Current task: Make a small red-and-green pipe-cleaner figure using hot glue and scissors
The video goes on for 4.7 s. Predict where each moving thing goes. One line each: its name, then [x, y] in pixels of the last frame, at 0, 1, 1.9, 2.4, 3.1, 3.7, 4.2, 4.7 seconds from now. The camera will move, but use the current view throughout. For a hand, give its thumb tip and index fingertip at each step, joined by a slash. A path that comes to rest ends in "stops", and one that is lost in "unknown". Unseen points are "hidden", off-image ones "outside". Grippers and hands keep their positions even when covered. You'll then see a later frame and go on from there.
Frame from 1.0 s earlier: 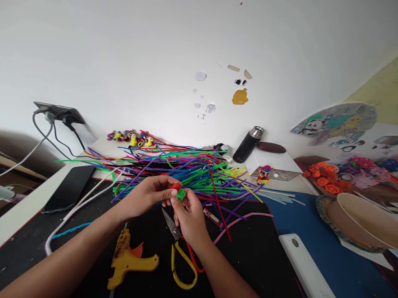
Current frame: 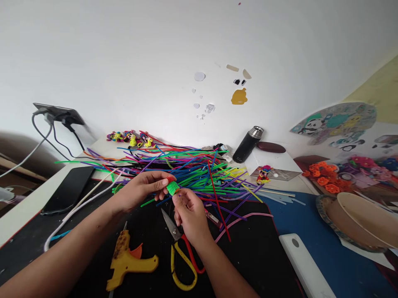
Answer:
red-and-green pipe-cleaner figure: [172, 185] [174, 194] [174, 188] [172, 185] [173, 188] [176, 188] [172, 191] [174, 192]
left hand: [171, 181]/[174, 183] [173, 186]/[178, 192] [174, 199]/[182, 182] [174, 197]/[180, 182] [173, 200]/[180, 185] [176, 198]/[182, 178] [174, 188]/[178, 186] [176, 189]/[175, 191]

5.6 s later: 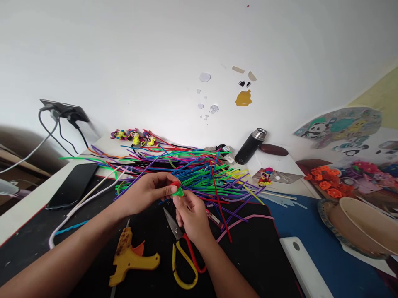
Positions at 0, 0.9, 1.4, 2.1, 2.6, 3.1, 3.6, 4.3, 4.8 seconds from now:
right hand: [174, 194]/[173, 202] [174, 194]/[174, 203] [177, 191]/[174, 204] [176, 192]/[174, 203] [174, 191]/[172, 201] [172, 192]/[172, 202] [173, 189]/[175, 203] [177, 191]/[173, 201] [173, 197]/[173, 194]

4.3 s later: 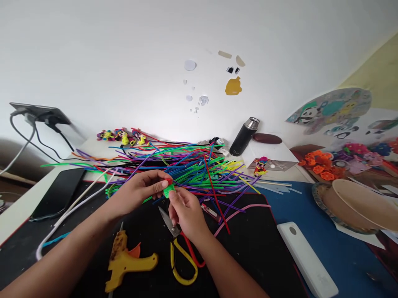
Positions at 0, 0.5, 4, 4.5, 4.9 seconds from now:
right hand: [168, 189]/[166, 199] [165, 195]/[166, 192] [155, 197]/[165, 197] [188, 180]/[178, 193] [174, 184]/[170, 196]

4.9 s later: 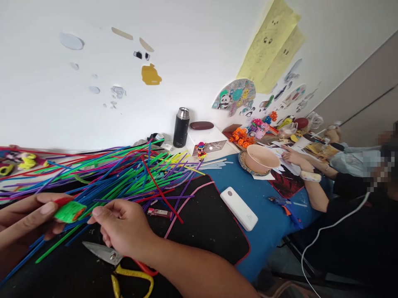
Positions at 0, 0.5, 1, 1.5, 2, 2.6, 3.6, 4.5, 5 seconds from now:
red-and-green pipe-cleaner figure: [82, 210] [80, 209] [82, 210] [87, 208] [88, 209] [87, 208] [53, 245] [69, 261] [72, 262]
right hand: [90, 205]/[95, 221] [89, 207]/[95, 223] [82, 214]/[96, 223] [85, 215]/[97, 221] [83, 217]/[96, 223] [82, 216]/[98, 221] [102, 199]/[106, 211] [96, 207]/[101, 217] [97, 205]/[104, 215]

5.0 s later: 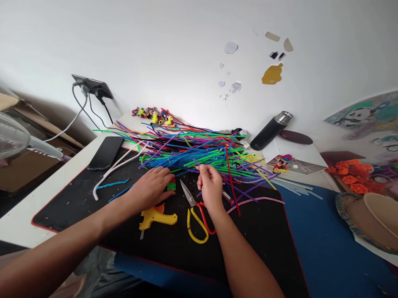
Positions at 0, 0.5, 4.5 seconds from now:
yellow hot glue gun: [153, 217] [153, 217] [152, 205]
left hand: [173, 191]/[174, 179] [174, 190]/[173, 181] [164, 221]/[175, 214]
right hand: [201, 162]/[197, 171] [199, 163]/[195, 172] [191, 169]/[188, 175]

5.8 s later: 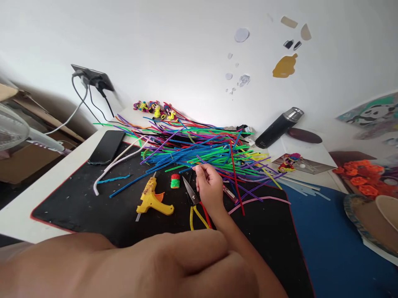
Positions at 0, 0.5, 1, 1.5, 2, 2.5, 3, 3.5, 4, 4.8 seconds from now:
red-and-green pipe-cleaner figure: [175, 181] [175, 181] [175, 181] [175, 181] [176, 181] [181, 175] [189, 169] [189, 171] [190, 171] [183, 176]
right hand: [198, 166]/[193, 172] [195, 168]/[191, 172] [194, 167]/[191, 172] [195, 167]/[191, 172] [194, 168]/[189, 173] [187, 170]/[185, 173] [191, 167]/[187, 176] [191, 169]/[187, 178] [192, 169]/[188, 179] [181, 176]/[178, 180]

